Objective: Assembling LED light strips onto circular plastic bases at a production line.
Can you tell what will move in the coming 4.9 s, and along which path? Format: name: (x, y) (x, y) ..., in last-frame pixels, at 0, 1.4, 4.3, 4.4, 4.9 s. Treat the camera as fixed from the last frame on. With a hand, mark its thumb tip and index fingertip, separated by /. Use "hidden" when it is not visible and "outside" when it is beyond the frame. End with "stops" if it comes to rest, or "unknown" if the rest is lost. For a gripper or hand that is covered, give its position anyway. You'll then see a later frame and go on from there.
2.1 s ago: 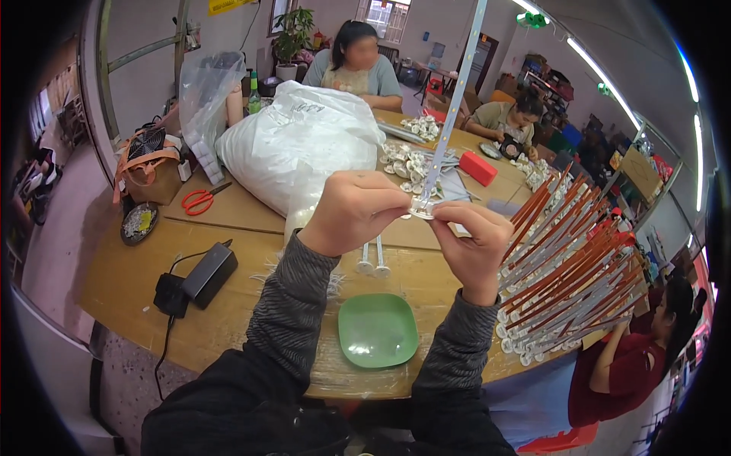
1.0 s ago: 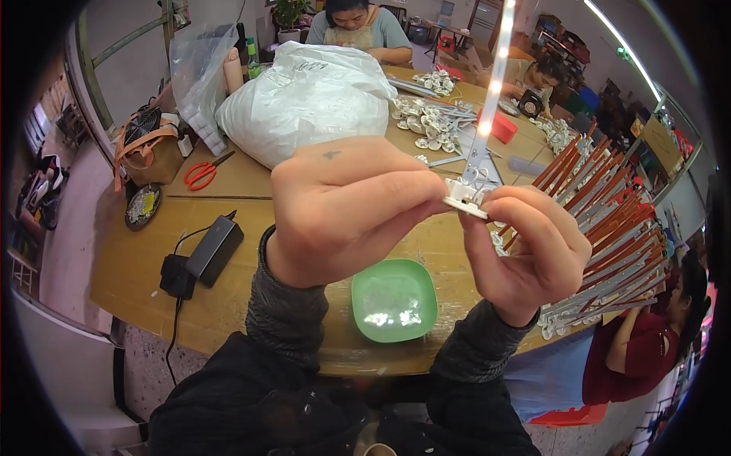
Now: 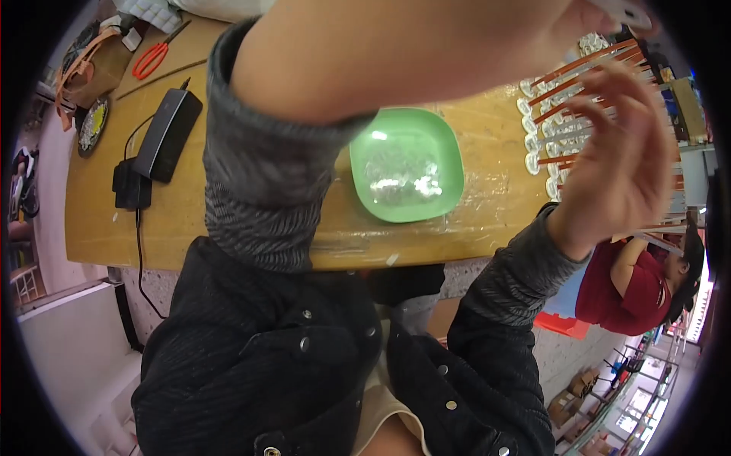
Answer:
LED strip on round white base: (626, 14) (585, 42) (539, 50) (544, 55) (529, 58)
right hand: (604, 100)/(605, 73) (527, 192)/(540, 173) (603, 205)/(606, 184) (604, 205)/(604, 190) (585, 212)/(603, 214)

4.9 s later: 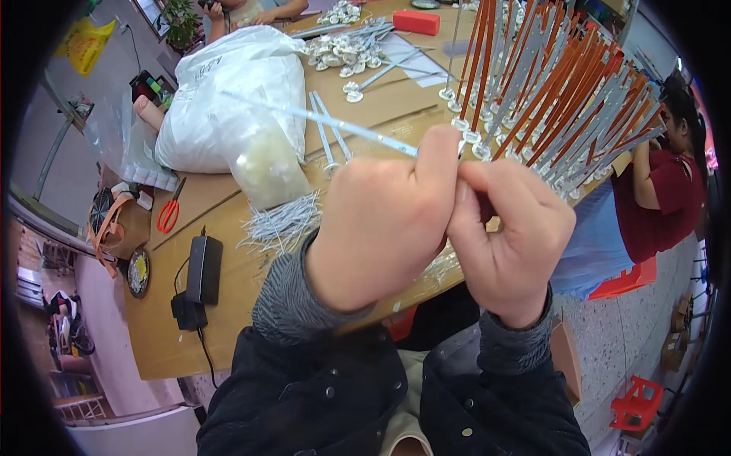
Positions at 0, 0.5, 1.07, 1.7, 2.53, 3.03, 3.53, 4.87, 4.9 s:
LED strip on round white base: (348, 128) (344, 127) (340, 130) (333, 131) (336, 128) (343, 104) (451, 115) (357, 161) (357, 161)
left hand: (441, 185)/(451, 145) (444, 188)/(450, 145) (437, 195)/(444, 147) (436, 195)/(439, 146) (434, 194)/(442, 140) (434, 190)/(450, 144) (434, 181)/(441, 124) (295, 85)/(262, 132) (299, 87)/(267, 129)
right hand: (459, 184)/(464, 176) (456, 190)/(465, 184) (461, 188)/(459, 181) (451, 195)/(458, 183) (448, 188)/(453, 185) (469, 191)/(487, 153) (458, 149)/(464, 108) (501, 154)/(510, 160) (500, 154)/(508, 160)

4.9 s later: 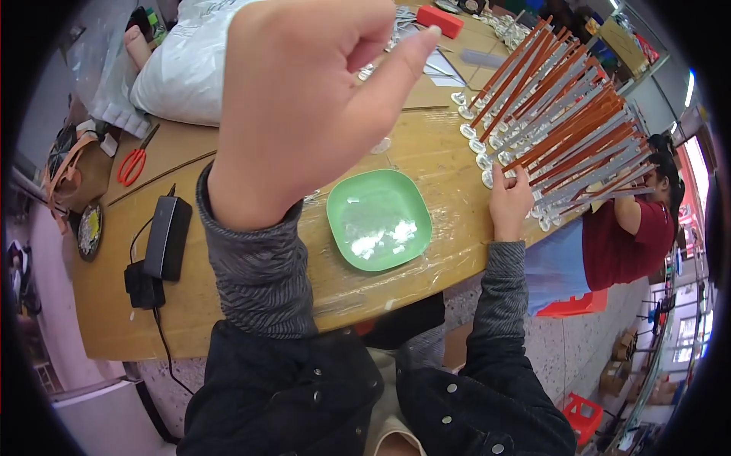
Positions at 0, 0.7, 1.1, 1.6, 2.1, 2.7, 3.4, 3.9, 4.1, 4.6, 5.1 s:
LED strip on round white base: (554, 137) outside (544, 3) (567, 11) outside outside outside outside outside outside outside
left hand: (410, 38)/(356, 69) (462, 162)/(471, 97) (444, 107)/(471, 67) (469, 128)/(456, 64) (465, 107)/(487, 70) (443, 88)/(456, 67) (403, 56)/(397, 39) (402, 47)/(399, 26) (416, 50)/(411, 22) (429, 52)/(423, 17) (427, 55)/(413, 19)
right hand: (500, 167)/(505, 174) (515, 12)/(494, 49) (505, 11)/(487, 37) (518, 28)/(509, 34) (526, 28)/(515, 30) (531, 56)/(548, 40) (442, 62)/(454, 47) (456, 55)/(472, 38) (461, 57)/(479, 40) (467, 53)/(491, 37) (461, 57)/(484, 37)

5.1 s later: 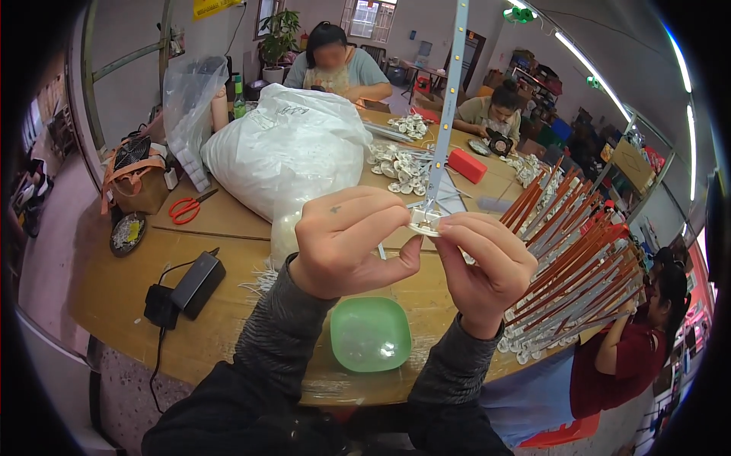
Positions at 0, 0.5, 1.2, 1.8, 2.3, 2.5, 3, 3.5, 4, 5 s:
LED strip on round white base: (449, 112) (439, 126) (446, 131) (450, 119) (516, 156) (553, 216) (620, 321) (596, 367) (596, 365) (621, 344)
left hand: (413, 234)/(404, 215) (396, 217)/(404, 208) (395, 220)/(402, 207) (415, 212)/(416, 182) (454, 256)/(459, 226) (476, 295)/(484, 268) (491, 380)/(499, 355) (433, 422)/(440, 414) (424, 420)/(429, 412) (420, 421)/(424, 413)
right hand: (437, 234)/(448, 225) (440, 224)/(446, 216) (438, 227)/(446, 218) (443, 216)/(449, 209) (486, 257)/(493, 245) (522, 273)/(521, 260) (537, 363)/(540, 358) (546, 399)/(546, 396) (552, 400)/(551, 398) (581, 371)/(581, 369)

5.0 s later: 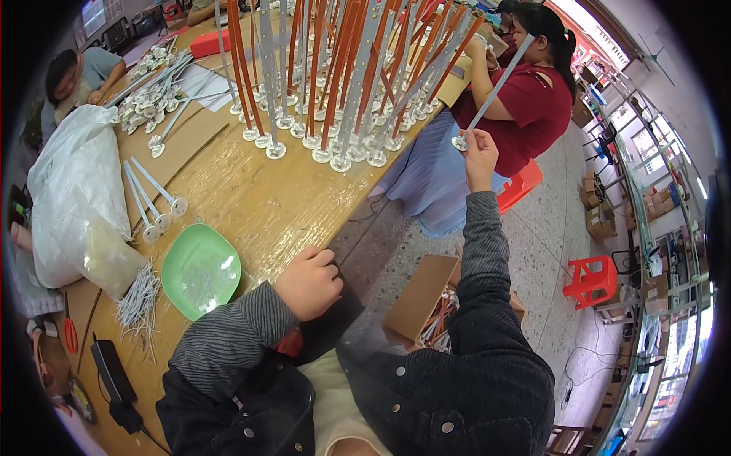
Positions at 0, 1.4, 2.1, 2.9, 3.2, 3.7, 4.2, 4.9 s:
LED strip on round white base: hidden hidden hidden (304, 65) (296, 78) (84, 48) (72, 148) (190, 158)
left hand: (335, 297)/(329, 288) (333, 300)/(329, 289) (336, 297)/(331, 290) (338, 295)/(334, 292) (338, 310)/(334, 309) (108, 222)/(70, 203) (104, 219)/(82, 212) (242, 216)/(236, 224)
right hand: (469, 132)/(468, 130) (471, 118)/(470, 116) (496, 125)/(494, 126) (281, 139)/(296, 125) (272, 128)/(284, 139) (83, 129)/(99, 151) (74, 160)/(103, 154) (422, 278)/(417, 285)

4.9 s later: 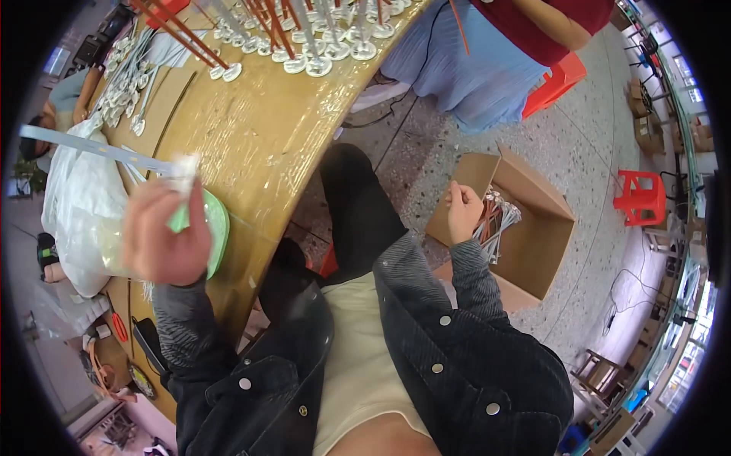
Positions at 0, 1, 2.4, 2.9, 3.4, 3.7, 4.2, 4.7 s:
LED strip on round white base: hidden (429, 133) (457, 122) (511, 105) (441, 60) (368, 35) (282, 12) hidden
LED strip on round white base: (108, 152) (215, 102) (210, 83) (174, 125) (208, 90) (222, 79) (223, 67) (243, 40)
left hand: (187, 174)/(176, 188) (249, 144)/(246, 145) (282, 110)/(277, 116) (240, 158)/(234, 160) (242, 146)/(239, 138) (249, 138)/(248, 130) (251, 137)/(249, 135) (257, 143)/(257, 142)
right hand: (455, 183)/(450, 191) (427, 161)/(430, 165) (438, 166)/(439, 166) (460, 180)/(462, 171) (387, 193)/(393, 175) (348, 166)/(349, 145) (281, 140)/(278, 101) (160, 41)/(159, 5)

